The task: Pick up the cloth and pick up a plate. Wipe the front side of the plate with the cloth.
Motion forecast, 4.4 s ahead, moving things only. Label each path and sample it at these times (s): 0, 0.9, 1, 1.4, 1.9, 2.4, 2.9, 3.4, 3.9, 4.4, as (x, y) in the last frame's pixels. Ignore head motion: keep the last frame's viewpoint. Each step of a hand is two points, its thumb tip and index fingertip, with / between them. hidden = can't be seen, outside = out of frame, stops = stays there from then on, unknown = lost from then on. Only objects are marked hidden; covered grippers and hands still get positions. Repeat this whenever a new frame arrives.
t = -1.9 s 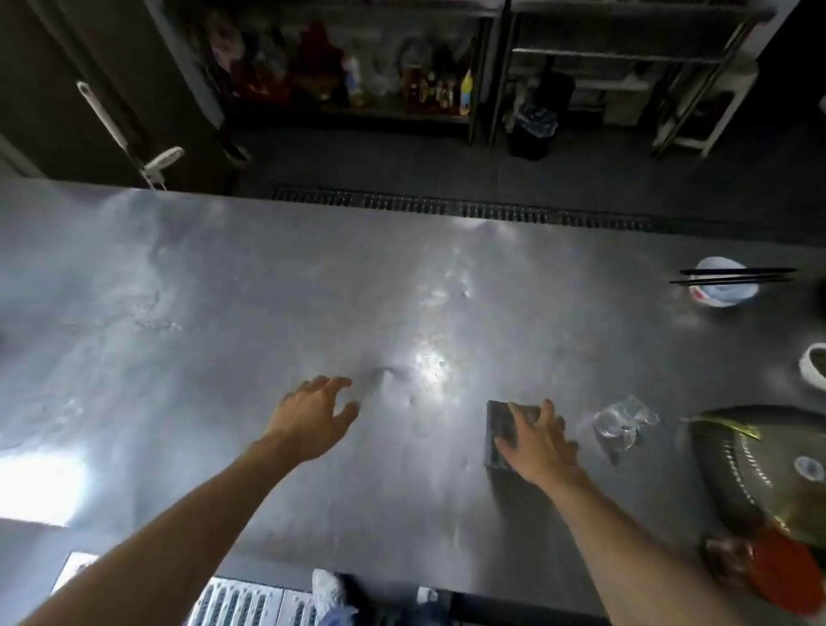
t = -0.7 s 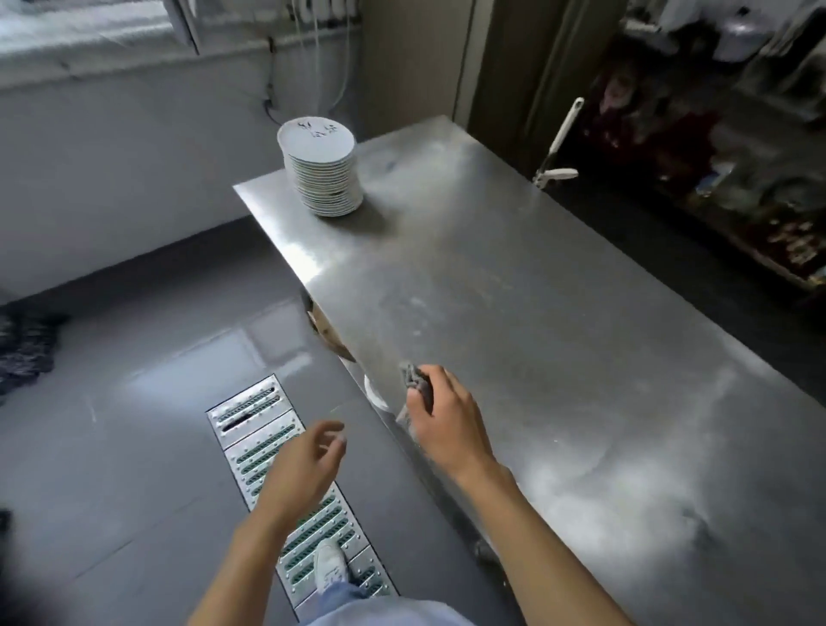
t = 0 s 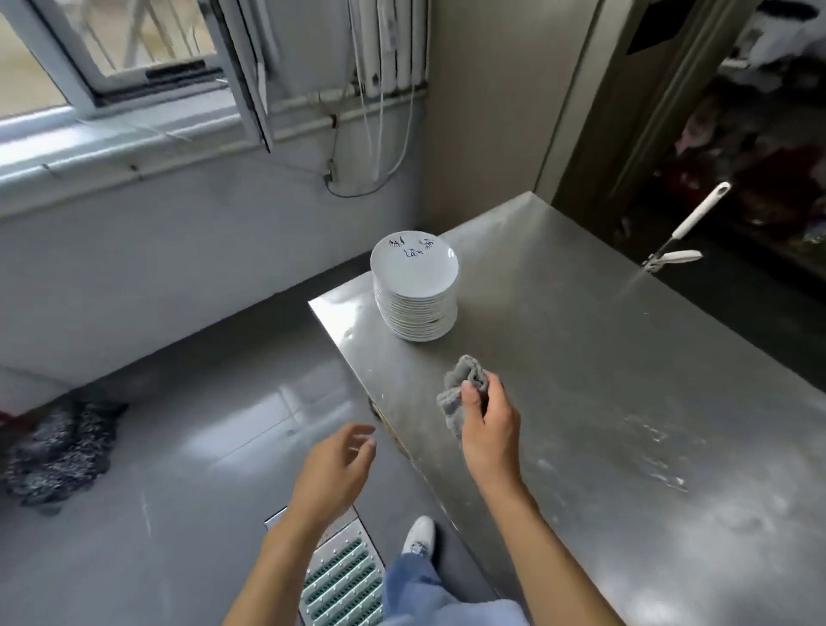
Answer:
gray cloth: (461, 390) (456, 278) (452, 279) (445, 282) (451, 284) (479, 283) (478, 287) (468, 328) (463, 296) (494, 287)
white plate with black calligraphy: (414, 263) (414, 263) (414, 263) (410, 260) (412, 262) (428, 268) (475, 301) (485, 316) (472, 291) (480, 292)
left hand: (371, 447)/(376, 438) (389, 249)/(403, 238) (389, 250)/(404, 241) (383, 248)/(405, 239) (377, 254)/(402, 229) (391, 260)/(416, 229) (439, 292)/(461, 260) (448, 317)/(466, 277) (436, 293)/(457, 255) (440, 292)/(466, 252)
right hand: (467, 388)/(465, 382) (450, 282)/(464, 267) (445, 283)/(461, 268) (438, 289)/(449, 268) (443, 288)/(457, 271) (474, 291)/(496, 277) (478, 314)/(477, 285) (457, 346)/(464, 332) (474, 318)/(472, 293) (481, 309)/(491, 289)

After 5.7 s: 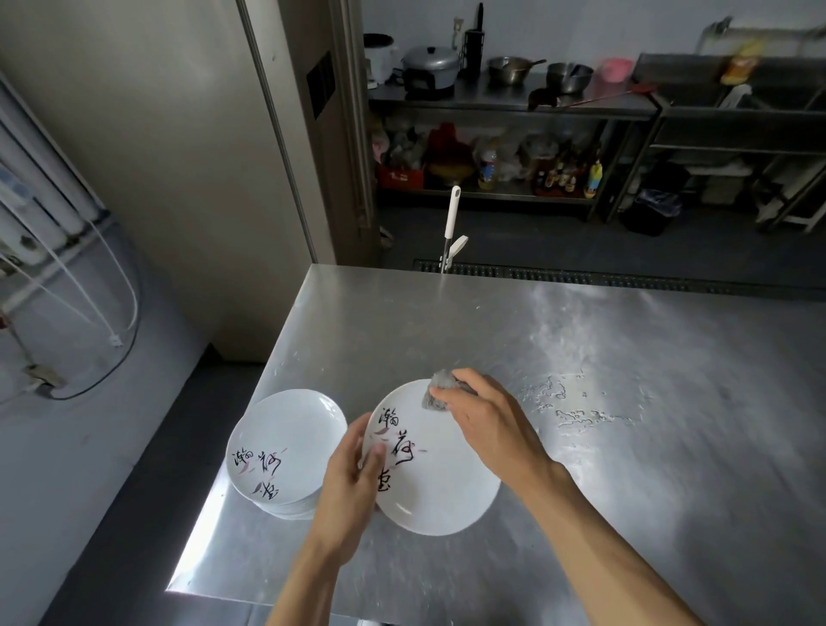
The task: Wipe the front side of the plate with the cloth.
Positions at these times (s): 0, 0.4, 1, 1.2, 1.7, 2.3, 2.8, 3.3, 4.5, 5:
white plate with black calligraphy: (431, 457) (432, 464) (435, 456) (422, 445) (420, 446) (427, 445) (411, 443) (425, 460) (433, 473) (411, 441)
left hand: (384, 438)/(387, 413) (385, 453)/(386, 427) (377, 452)/(392, 425) (372, 452)/(384, 423) (368, 440)/(373, 389) (379, 456)/(380, 407) (356, 459)/(361, 404) (362, 480)/(368, 414) (370, 455)/(396, 423) (360, 454)/(372, 408)
right hand: (461, 409)/(437, 388) (463, 410)/(438, 396) (434, 413)/(425, 395) (462, 399)/(443, 393) (457, 394)/(429, 379) (460, 389)/(439, 380) (455, 412)/(443, 408) (446, 395)/(425, 388) (446, 401)/(419, 401) (464, 397)/(442, 392)

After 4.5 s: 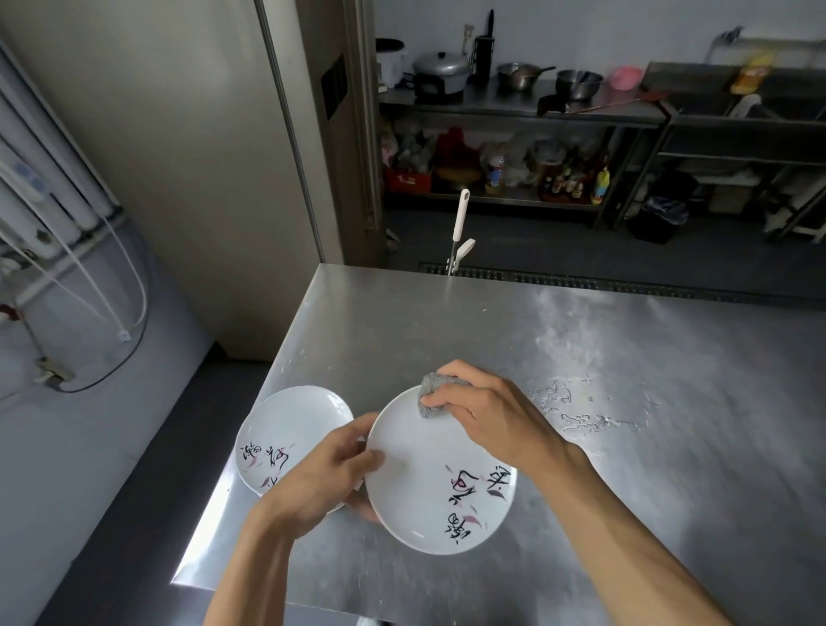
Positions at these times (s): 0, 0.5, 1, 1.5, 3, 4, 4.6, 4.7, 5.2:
gray cloth: (436, 392) (461, 387) (441, 382) (455, 377) (432, 388) (454, 379) (481, 385) (495, 394) (556, 536)
white plate with black calligraphy: (441, 470) (420, 438) (435, 454) (409, 426) (415, 464) (405, 430) (406, 409) (401, 404) (474, 477)
left hand: (379, 451)/(405, 420) (369, 449)/(381, 405) (372, 439)/(395, 400) (353, 437)/(363, 390) (352, 434)/(377, 403) (356, 436)/(372, 407) (359, 430)/(370, 401) (359, 430)/(366, 400) (414, 499)/(427, 459)
right hand: (455, 399)/(428, 399) (473, 395)/(451, 390) (461, 390)/(434, 388) (470, 388)/(446, 379) (446, 396)/(422, 394) (468, 388)/(445, 384) (487, 393)/(468, 362) (492, 402)/(487, 362) (522, 471)/(515, 460)

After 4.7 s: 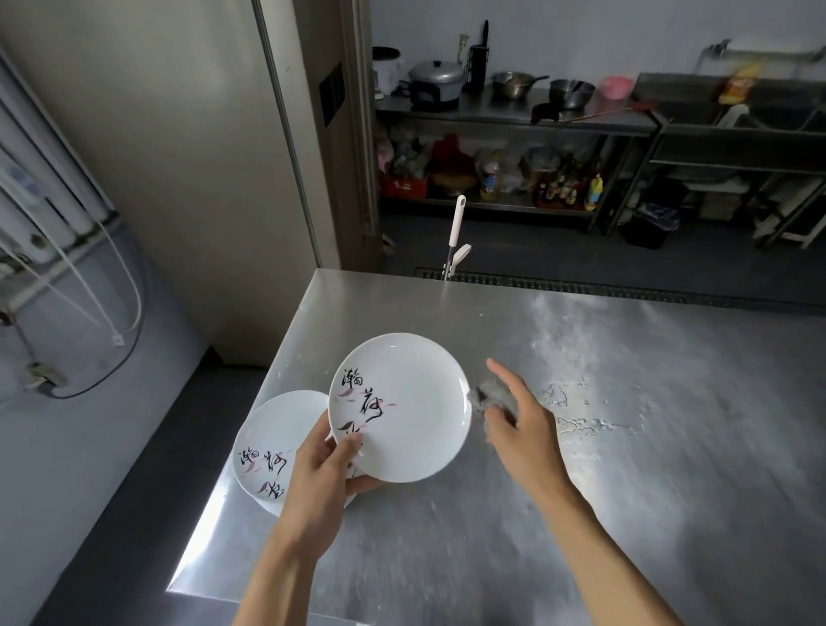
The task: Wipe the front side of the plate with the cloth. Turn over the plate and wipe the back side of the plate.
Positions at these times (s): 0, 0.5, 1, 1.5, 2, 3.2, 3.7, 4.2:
gray cloth: (493, 398) (554, 538) (581, 565) (578, 517) (490, 471) (444, 470) (441, 443) (466, 407)
white plate with black calligraphy: (400, 408) (472, 480) (501, 510) (499, 477) (464, 486) (438, 463) (424, 456) (418, 439)
left hand: (358, 434)/(365, 404) (412, 503)/(426, 462) (441, 555)/(472, 506) (449, 525)/(487, 505) (439, 511)/(449, 502) (405, 479)/(415, 464) (393, 472)/(404, 453) (385, 470)/(383, 440)
right hand: (490, 405)/(485, 366) (519, 474)/(513, 463) (548, 508)/(541, 501) (544, 453)/(541, 469) (486, 473)/(495, 464) (440, 474)/(436, 457) (439, 447)/(437, 431) (459, 408)/(458, 392)

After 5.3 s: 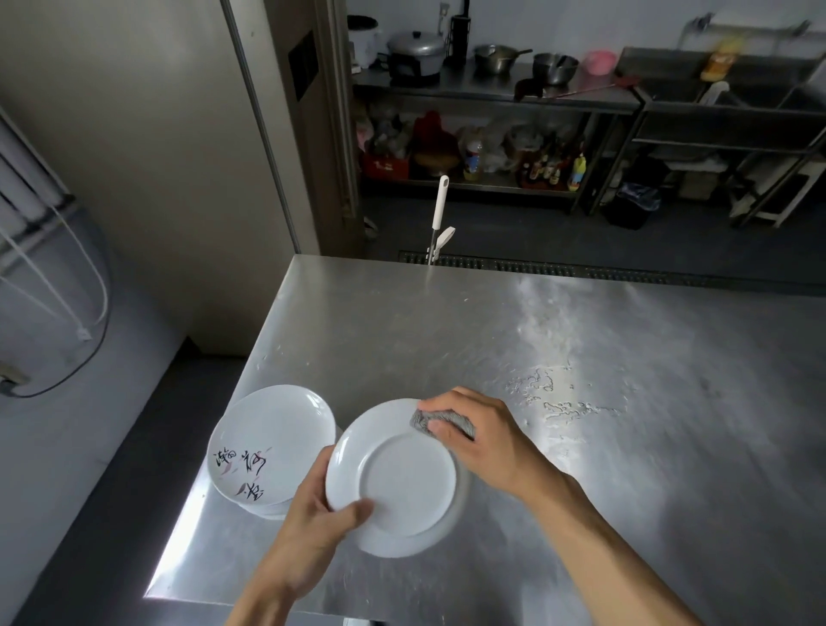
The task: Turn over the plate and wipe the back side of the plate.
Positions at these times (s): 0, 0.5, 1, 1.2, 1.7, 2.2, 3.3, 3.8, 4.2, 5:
gray cloth: (441, 421) (425, 422) (444, 420) (446, 418) (439, 422) (437, 415) (437, 420) (417, 429) (422, 422) (457, 421)
white plate with black calligraphy: (399, 478) (399, 464) (399, 464) (406, 458) (406, 469) (402, 469) (391, 476) (393, 476) (390, 474) (376, 462)
left hand: (380, 507)/(368, 449) (385, 465)/(383, 420) (382, 479)/(368, 434) (379, 467)/(365, 421) (387, 478)/(375, 431) (384, 479)/(378, 427) (374, 466)/(367, 437) (381, 471)/(380, 427) (366, 478)/(350, 440) (359, 457)/(348, 417)
right hand: (434, 418)/(421, 403) (421, 419)/(407, 405) (438, 418)/(424, 405) (439, 418)/(425, 407) (432, 420)/(419, 407) (425, 417)/(412, 400) (422, 423)/(411, 407) (403, 432)/(393, 419) (406, 427)/(397, 410) (437, 423)/(430, 404)

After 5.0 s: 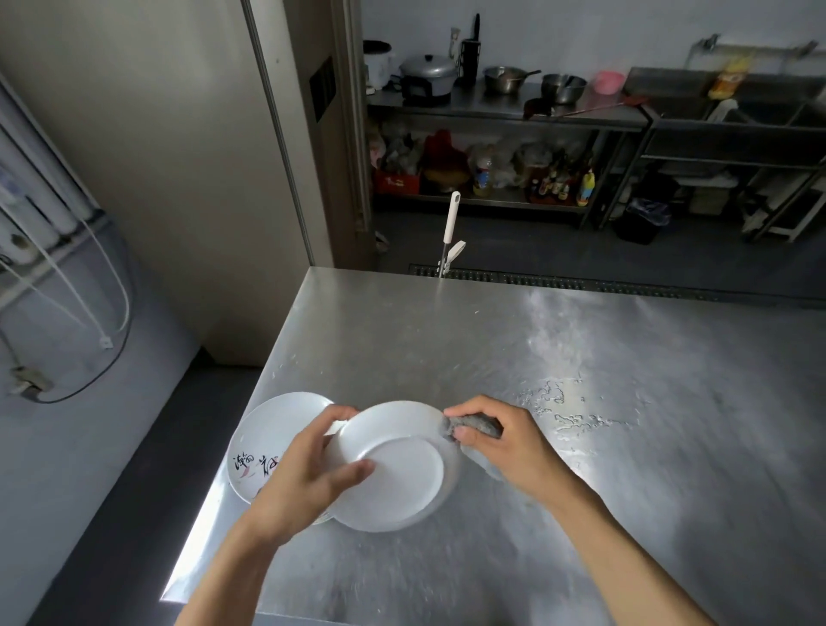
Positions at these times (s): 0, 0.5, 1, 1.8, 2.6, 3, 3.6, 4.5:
gray cloth: (471, 427) (458, 417) (467, 437) (436, 433) (443, 424) (457, 420) (497, 501) (569, 575)
white plate with black calligraphy: (392, 466) (405, 459) (394, 471) (403, 482) (401, 481) (396, 459) (418, 452) (502, 503)
left hand: (376, 461)/(365, 421) (392, 462)/(380, 429) (379, 463)/(371, 432) (399, 473)/(399, 442) (387, 472)/(384, 435) (373, 459)/(361, 424) (398, 492)/(427, 477) (465, 540)/(451, 475)
right hand: (451, 429)/(445, 410) (441, 417)/(437, 402) (446, 439)/(439, 418) (419, 437)/(410, 419) (423, 425)/(419, 407) (440, 419)/(436, 401) (465, 433)/(458, 442) (549, 534)/(545, 507)

